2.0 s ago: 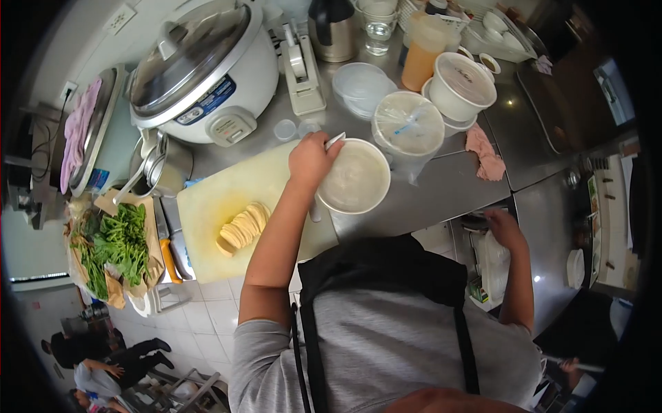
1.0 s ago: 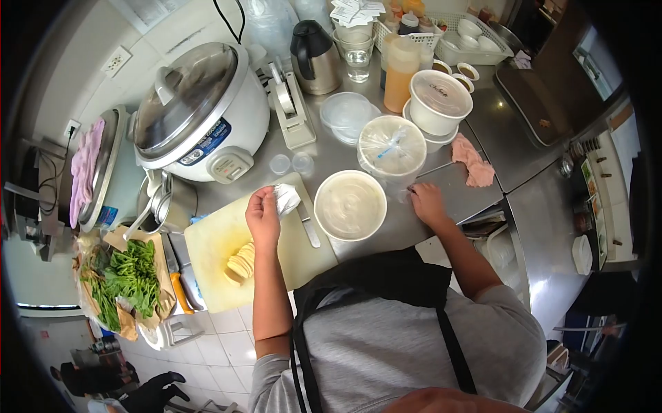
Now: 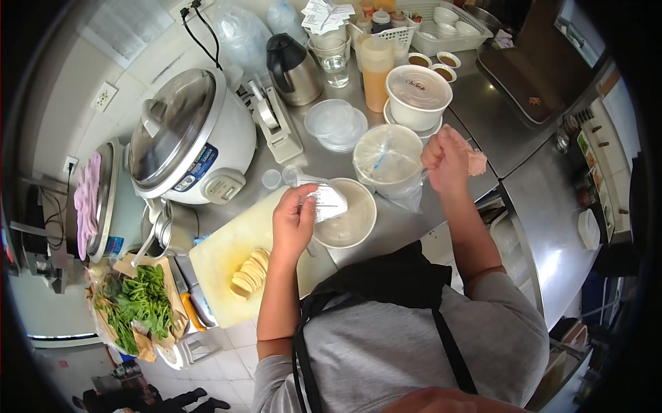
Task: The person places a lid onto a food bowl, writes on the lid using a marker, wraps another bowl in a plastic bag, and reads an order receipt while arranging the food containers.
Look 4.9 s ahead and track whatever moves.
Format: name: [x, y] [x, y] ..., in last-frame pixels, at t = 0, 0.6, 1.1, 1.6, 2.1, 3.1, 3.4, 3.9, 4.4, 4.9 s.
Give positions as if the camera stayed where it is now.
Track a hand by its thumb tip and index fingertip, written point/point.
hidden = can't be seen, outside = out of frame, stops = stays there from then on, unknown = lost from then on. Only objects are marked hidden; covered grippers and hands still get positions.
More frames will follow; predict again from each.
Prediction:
white paper order receipt: [327, 200] [371, 192] [402, 186] [439, 237] [444, 245] [454, 258] [453, 253] [464, 259] [472, 252] [482, 253]
left hand: [310, 198]/[313, 190] [403, 193]/[393, 174] [404, 190]/[396, 160] [437, 227]/[434, 208] [507, 248]/[502, 250] [462, 235]/[460, 236] [457, 233]/[455, 235] [470, 242]/[473, 245] [483, 230]/[484, 236] [494, 232]/[495, 237]
right hand: [440, 130]/[445, 146] [450, 180]/[454, 191] [465, 235]/[460, 244] [512, 238]/[507, 250] [529, 245]/[529, 243] [468, 234]/[467, 227] [493, 223]/[496, 213] [482, 240]/[479, 232] [492, 235]/[493, 231] [501, 239]/[501, 231]

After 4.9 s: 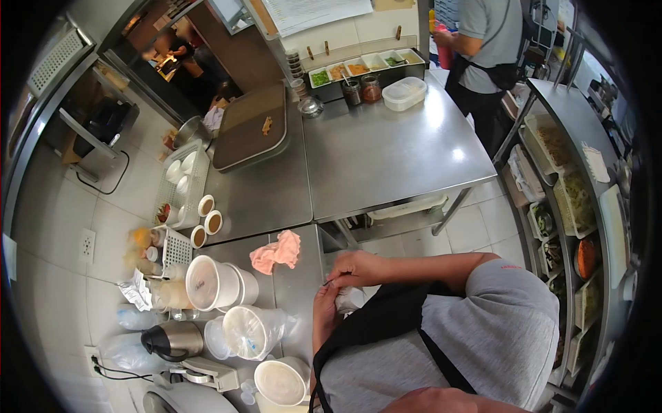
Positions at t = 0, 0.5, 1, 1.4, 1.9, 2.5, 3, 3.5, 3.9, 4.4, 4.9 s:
white paper order receipt: [350, 299] [371, 291] [481, 200] [473, 180] [473, 128] [479, 124] [483, 180] [456, 316] [363, 369] outside outside
left hand: [334, 282]/[342, 277] [360, 269]/[364, 268] [475, 189]/[474, 186] [464, 168]/[464, 166] [462, 118]/[462, 118] [479, 129]/[470, 125] [487, 191]/[469, 191] [454, 325]/[440, 322] [362, 381]/[352, 382] outside outside
right hand: [338, 284]/[333, 279] [366, 277]/[365, 274] [507, 144]/[498, 135] [517, 126]/[512, 130] [511, 98]/[507, 95] [517, 65]/[518, 65] [492, 159]/[472, 156] [462, 301]/[457, 308] [376, 339]/[375, 343] [207, 381]/[213, 374] [226, 409]/[234, 404]

